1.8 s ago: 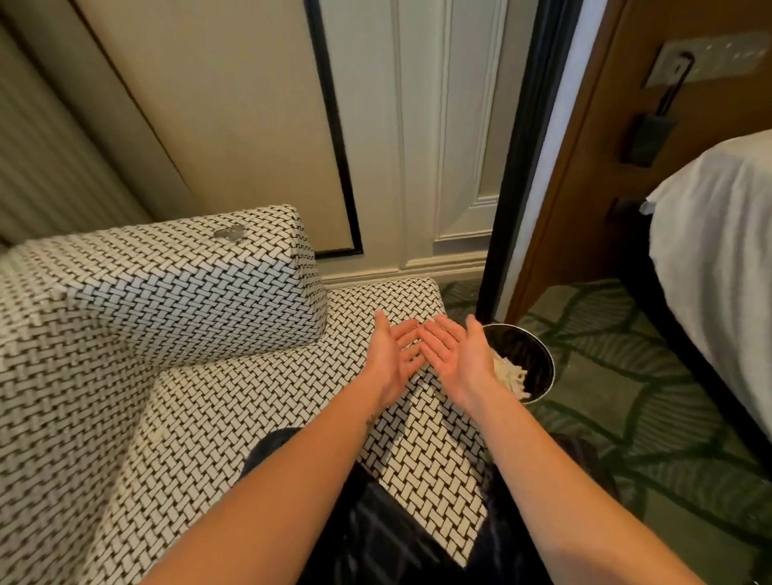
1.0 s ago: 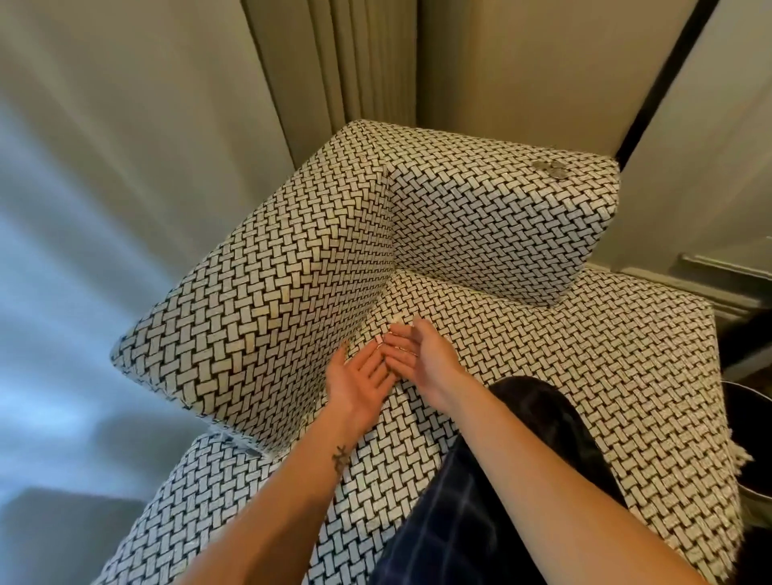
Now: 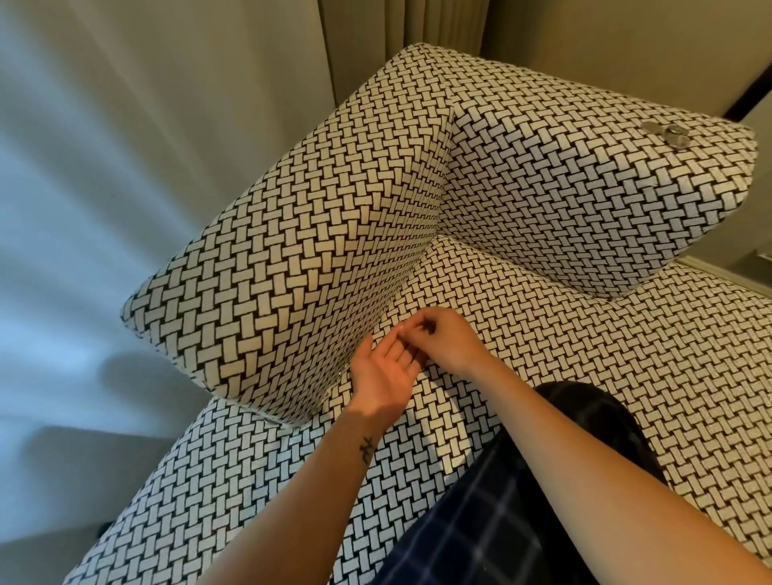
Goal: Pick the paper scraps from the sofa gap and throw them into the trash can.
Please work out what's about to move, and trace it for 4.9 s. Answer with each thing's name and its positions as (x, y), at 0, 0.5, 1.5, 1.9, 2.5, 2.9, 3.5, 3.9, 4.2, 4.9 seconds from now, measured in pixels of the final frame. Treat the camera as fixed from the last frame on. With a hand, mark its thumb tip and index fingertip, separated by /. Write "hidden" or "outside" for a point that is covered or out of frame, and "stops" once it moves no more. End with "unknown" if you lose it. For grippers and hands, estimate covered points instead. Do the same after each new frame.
white paper scraps: hidden (347, 398) (329, 433) (329, 436) (329, 434) (329, 434) (335, 429) stops
left hand: (371, 334)/(405, 331) (339, 388)/(366, 377) (315, 420)/(358, 411) (315, 419)/(357, 411) (313, 417)/(356, 411) (317, 419)/(352, 412) (320, 416)/(355, 409) (324, 413)/(354, 411) (324, 410)/(355, 408) (319, 407)/(357, 408)
right hand: (403, 331)/(401, 331) (370, 344)/(361, 340) (326, 394)/(342, 366) (324, 390)/(340, 374) (336, 387)/(341, 375) (337, 411)/(331, 392) (364, 375)/(346, 365) (326, 397)/(342, 368) (318, 404)/(339, 373) (320, 401)/(336, 384)

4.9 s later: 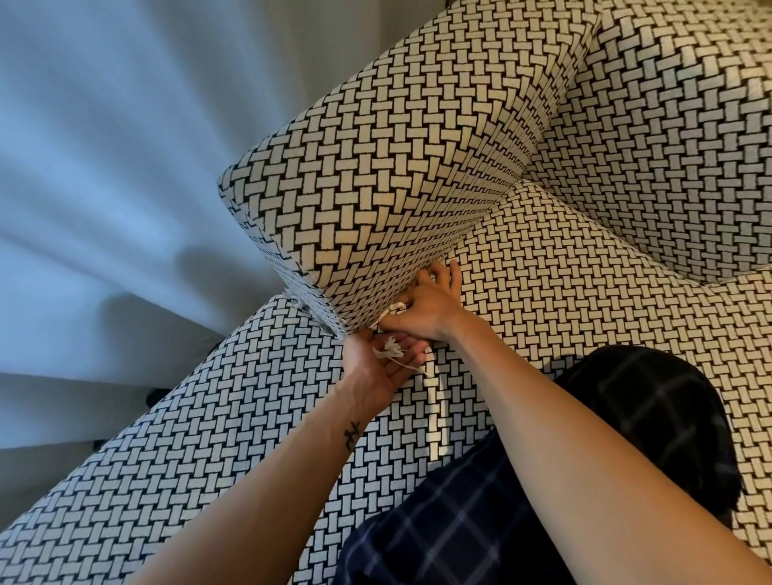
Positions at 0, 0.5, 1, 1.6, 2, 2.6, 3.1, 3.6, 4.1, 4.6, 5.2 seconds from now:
left hand: (375, 326)/(411, 335) (377, 329)/(410, 336) (375, 331)/(410, 339) (377, 332)/(408, 335) (378, 330)/(407, 337) (374, 328)/(412, 337) (384, 330)/(405, 332) (393, 333)/(411, 334) stops
right hand: (376, 321)/(391, 310) (377, 320)/(389, 306) (385, 312)/(389, 310) (385, 311)/(390, 309) (388, 317)/(388, 309) (400, 314)/(393, 296) (391, 333)/(387, 322) (393, 332)/(409, 320) (392, 333)/(384, 325) (425, 303)/(408, 299) (379, 313)/(396, 293)

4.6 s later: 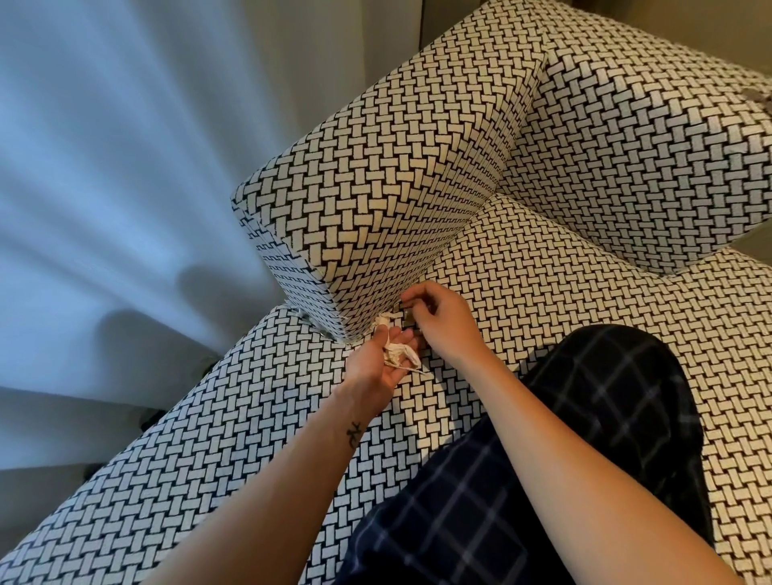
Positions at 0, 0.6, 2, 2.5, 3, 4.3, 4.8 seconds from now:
white paper scraps: (401, 355) (396, 354) (391, 362) (385, 365) (384, 366) (390, 348) (393, 365)
left hand: (387, 330)/(404, 333) (389, 332)/(408, 328) (373, 334)/(396, 321) (373, 332)/(397, 326) (376, 331)/(397, 325) (390, 335)/(414, 322) (396, 339)/(419, 324)
right hand: (417, 302)/(401, 299) (375, 317)/(389, 300) (368, 322)/(381, 313) (375, 320)/(377, 322) (378, 322)/(377, 321) (381, 335)/(379, 338) (390, 337)/(396, 310)

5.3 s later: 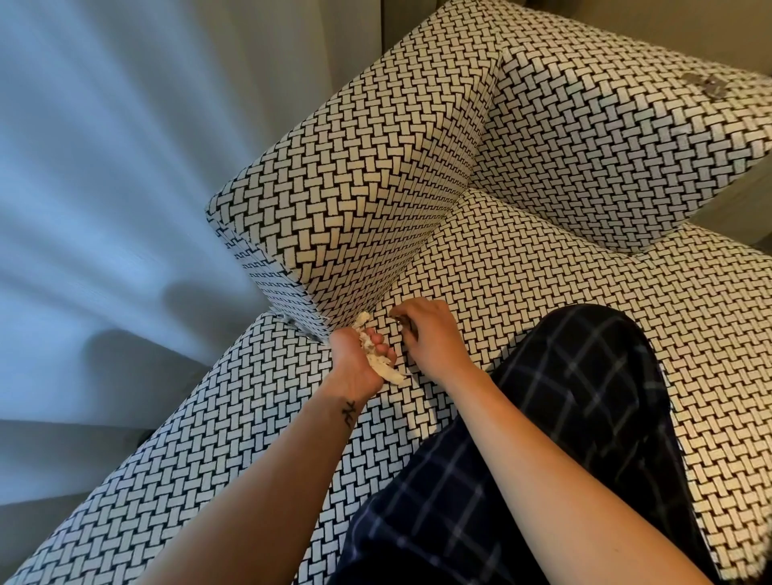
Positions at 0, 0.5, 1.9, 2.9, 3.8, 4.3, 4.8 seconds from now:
white paper scraps: (379, 361) (381, 363) (492, 265) (637, 178) (743, 269) outside (758, 427)
left hand: (363, 337)/(369, 331) (366, 338)/(371, 334) (512, 229)/(524, 221) (688, 117)/(710, 101) outside outside outside
right hand: (406, 329)/(393, 311) (426, 323)/(417, 310) (562, 216)/(555, 206) (748, 93)/(743, 86) outside outside outside

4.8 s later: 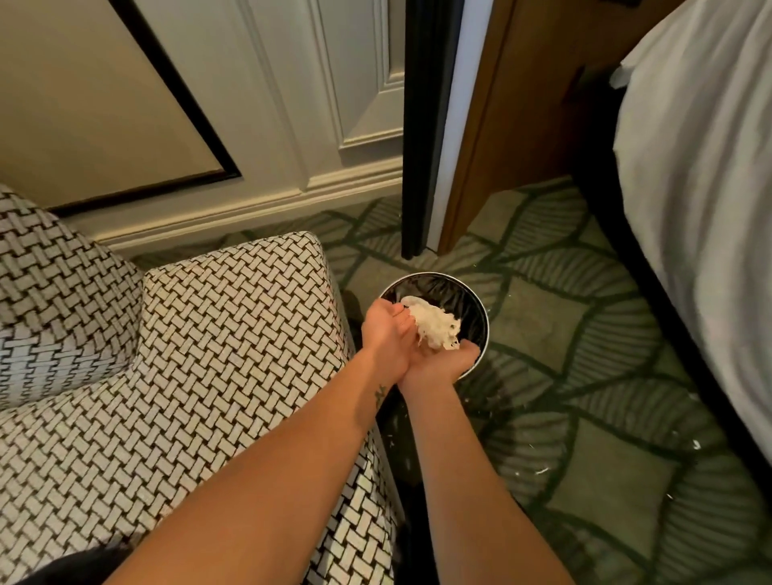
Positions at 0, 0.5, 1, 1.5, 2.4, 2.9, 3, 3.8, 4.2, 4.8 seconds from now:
left hand: (401, 316)/(396, 316) (367, 321)/(387, 314) outside/(58, 448) outside outside outside outside outside outside outside
right hand: (458, 333)/(435, 316) (429, 339)/(401, 334) (138, 465)/(130, 426) outside outside outside outside outside outside outside

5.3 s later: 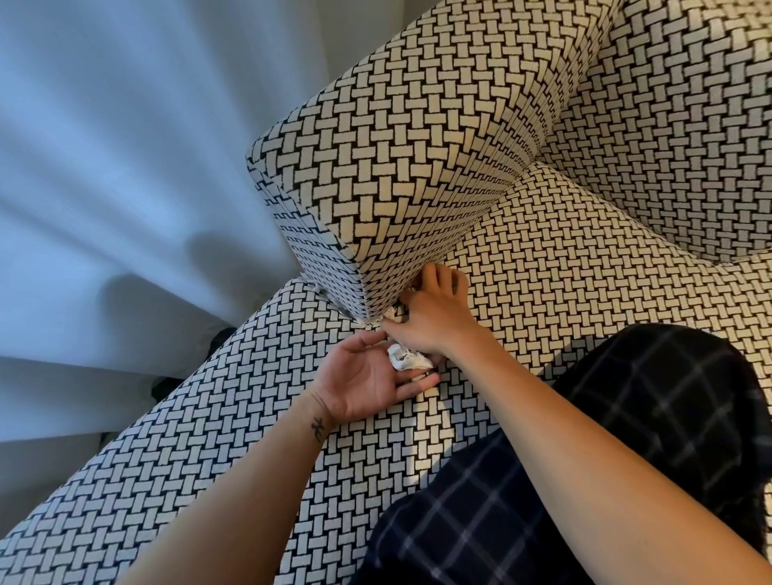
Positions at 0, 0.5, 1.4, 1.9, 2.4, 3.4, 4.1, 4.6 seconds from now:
white paper scraps: (408, 358) (409, 362) (407, 357) (410, 354) (409, 354) (398, 366) (364, 368) (361, 369)
left hand: (397, 340)/(432, 346) (396, 334)/(432, 343) (396, 334)/(433, 346) (399, 333)/(434, 343) (396, 333)/(432, 344) (402, 343)/(430, 346) (363, 350)/(391, 347) (364, 336)/(394, 353)
right hand: (377, 317)/(401, 300) (374, 314)/(391, 308) (405, 307)/(402, 307) (425, 305)/(421, 302) (433, 301)/(429, 295) (399, 346)/(405, 332) (381, 321)/(392, 309) (366, 317)/(385, 318)

